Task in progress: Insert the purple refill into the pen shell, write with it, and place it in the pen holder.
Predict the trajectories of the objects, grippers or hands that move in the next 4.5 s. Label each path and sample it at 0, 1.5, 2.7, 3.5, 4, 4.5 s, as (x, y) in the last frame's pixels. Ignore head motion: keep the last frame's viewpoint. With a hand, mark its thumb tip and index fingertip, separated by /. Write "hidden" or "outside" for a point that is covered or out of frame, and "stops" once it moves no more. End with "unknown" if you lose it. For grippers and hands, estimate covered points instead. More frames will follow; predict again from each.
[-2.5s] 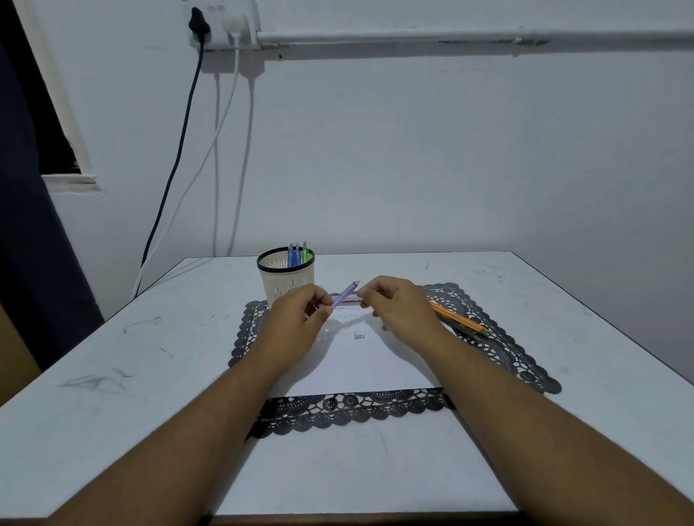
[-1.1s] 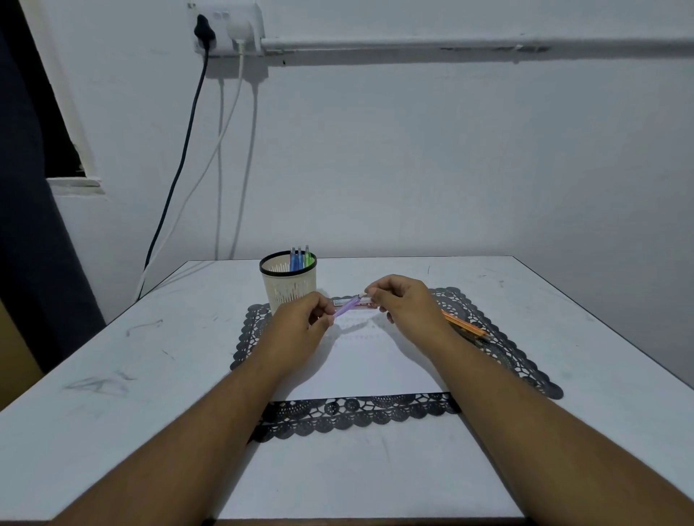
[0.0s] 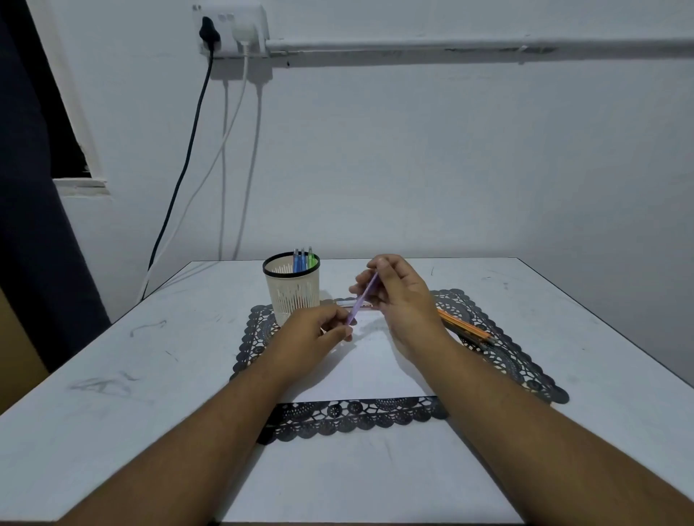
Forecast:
purple mechanical pencil: (363, 295) (374, 305) (372, 307) (377, 302) (377, 303) (385, 298)
right hand: (379, 265)/(367, 270) (403, 267)/(409, 284) (408, 266)/(406, 287) (406, 263)/(401, 287) (403, 266)/(404, 287) (416, 263)/(413, 284)

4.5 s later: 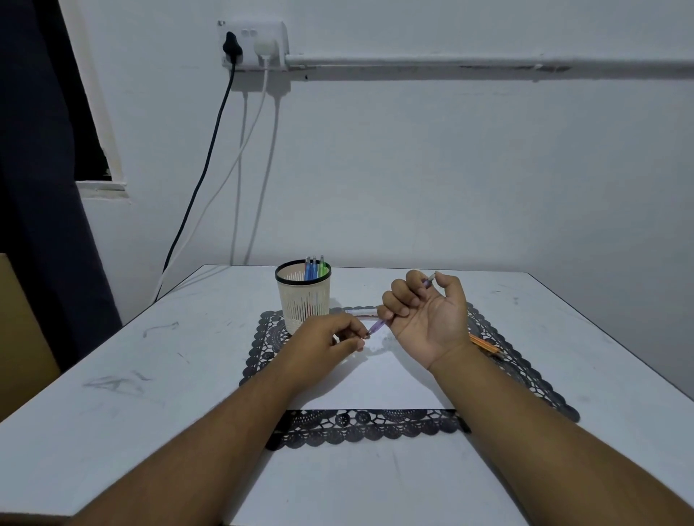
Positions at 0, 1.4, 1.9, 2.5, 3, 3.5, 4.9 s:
purple mechanical pencil: (396, 309) (397, 307) (391, 308) (423, 295) (392, 318) (383, 322) (388, 323)
small silver pencil cap: (430, 278) (432, 277) (426, 275) (453, 280) (420, 295) (407, 295) (411, 296)
left hand: (360, 341)/(365, 340) (362, 338)/(367, 339) (358, 335)/(358, 340) (315, 324)/(311, 346) (311, 335)/(303, 353) (323, 335)/(311, 345) (321, 337)/(309, 350)
right hand: (428, 275)/(424, 297) (432, 269)/(422, 295) (402, 276)/(407, 293) (394, 302)/(388, 306) (364, 343)/(363, 336) (363, 350)/(363, 345) (366, 348)/(373, 345)

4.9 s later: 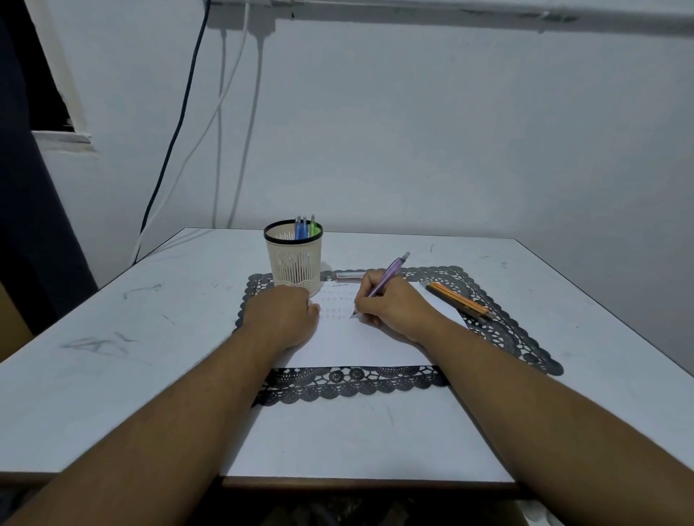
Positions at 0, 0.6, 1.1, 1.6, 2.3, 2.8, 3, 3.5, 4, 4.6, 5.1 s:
purple mechanical pencil: (381, 284) (380, 284) (381, 283) (384, 280) (385, 282) (386, 281) (388, 281) (388, 281) (391, 280) (414, 271) (407, 269)
small silver pencil cap: (406, 256) (404, 257) (403, 256) (410, 255) (409, 254) (408, 252) (412, 251) (412, 251) (411, 250) (447, 257) (438, 251)
left hand: (312, 299)/(300, 312) (312, 299)/(300, 313) (312, 299)/(301, 312) (312, 299)/(299, 313) (312, 299)/(300, 313) (313, 300)/(300, 312) (312, 299)/(300, 313) (312, 300)/(298, 315) (313, 300)/(299, 314) (310, 297)/(298, 314) (290, 260)/(272, 231)
right hand: (358, 309)/(365, 305) (359, 309)/(364, 307) (359, 310)/(364, 307) (359, 305)/(366, 303) (362, 304)/(371, 304) (364, 306)/(374, 305) (364, 306)/(372, 305) (366, 303)/(375, 303) (367, 303)/(378, 302) (380, 286)/(387, 283) (384, 277)/(387, 271)

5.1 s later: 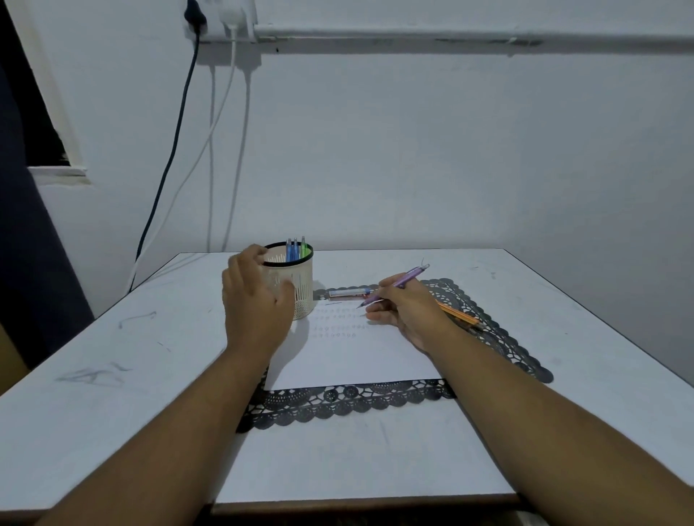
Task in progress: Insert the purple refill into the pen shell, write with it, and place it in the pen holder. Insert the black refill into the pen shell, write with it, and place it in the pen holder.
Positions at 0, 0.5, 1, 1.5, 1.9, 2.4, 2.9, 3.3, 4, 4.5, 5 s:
purple mechanical pencil: (396, 285) (401, 281) (373, 241) (294, 234) (294, 254) stops
small silver pencil cap: (425, 266) (432, 270) (402, 217) (296, 203) (296, 238) stops
black mechanical pencil: (459, 322) (459, 322) (459, 322) (459, 322) (459, 322) (459, 322) (448, 318) (442, 315) (370, 296) (355, 301) (346, 304)
left hand: (282, 282)/(263, 255) (302, 267)/(237, 237) (315, 290)/(265, 261) (312, 293)/(270, 261) (311, 294)/(268, 260) (327, 286)/(318, 305) (333, 319)/(317, 335) (332, 320)/(316, 336) (357, 302)/(355, 293) (337, 306)/(344, 301) (339, 307)/(341, 311)
right hand: (375, 294)/(378, 288) (381, 287)/(381, 288) (365, 252)/(382, 225) (298, 217)/(292, 200) (309, 227)/(296, 216) (353, 314)/(367, 326) (418, 291)/(418, 292) (434, 309)/(440, 302) (368, 283)/(363, 294) (368, 285)/(367, 281) (363, 292)/(360, 290)

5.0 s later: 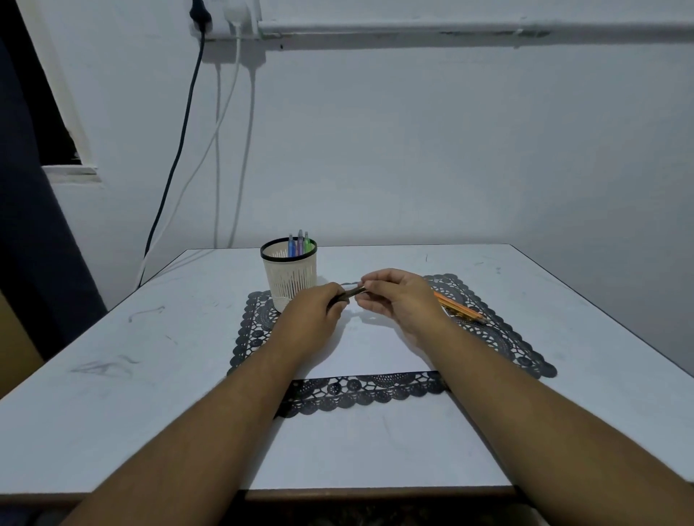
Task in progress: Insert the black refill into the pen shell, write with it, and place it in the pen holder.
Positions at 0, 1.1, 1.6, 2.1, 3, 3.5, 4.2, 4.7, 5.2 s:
black mechanical pencil: (345, 295) (344, 299) (341, 307) (340, 308) (350, 328) (344, 319) (344, 313) (347, 323) (347, 327)
small silver pencil cap: hidden (370, 293) (362, 304) (363, 306) (362, 323) stops
left hand: (343, 301)/(344, 305) (338, 301)/(344, 304) (338, 309)/(345, 310) (338, 310)/(345, 312) (346, 329)/(349, 327) (341, 321)/(343, 322) (339, 315)/(341, 317) (341, 326)/(344, 324) (344, 329)/(347, 329)
right hand: (366, 287)/(363, 284) (388, 271)/(375, 272) (368, 302)/(366, 300) (368, 307)/(368, 308) (373, 315)/(368, 318) (380, 324)/(379, 323) (372, 348)/(375, 342) (371, 316)/(376, 320) (386, 328)/(385, 329)

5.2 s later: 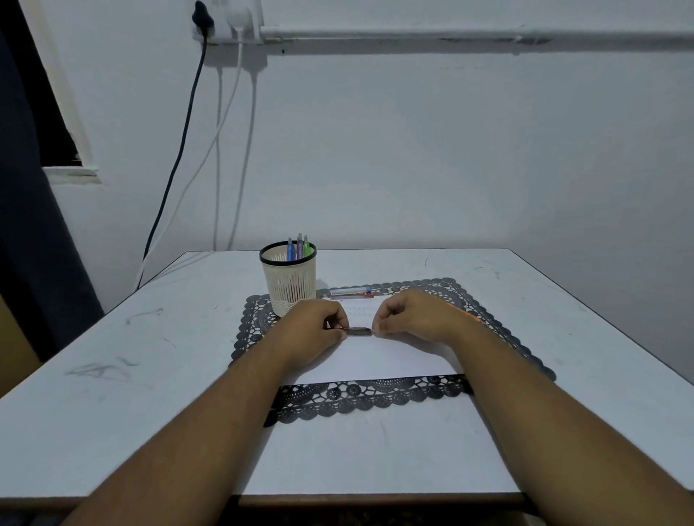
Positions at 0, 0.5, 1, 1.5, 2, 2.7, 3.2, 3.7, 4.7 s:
clear lead refill case with blue cap: (349, 291) (349, 291) (349, 291) (349, 291) (349, 291) (350, 271) (351, 292) (348, 281) (343, 280)
left hand: (342, 333)/(346, 333) (342, 332)/(344, 331) (336, 334)/(346, 331) (333, 333)/(339, 333) (341, 329)/(344, 329) (344, 319)/(345, 314) (341, 297)/(346, 287) (335, 292)/(338, 280) (344, 281)/(346, 272)
right hand: (385, 333)/(383, 334) (389, 326)/(388, 327) (363, 312)/(364, 321) (386, 309)/(382, 316) (369, 287)/(366, 278) (366, 273)/(359, 279) (360, 292)/(344, 285) (365, 283)/(358, 279) (356, 292)/(352, 292)

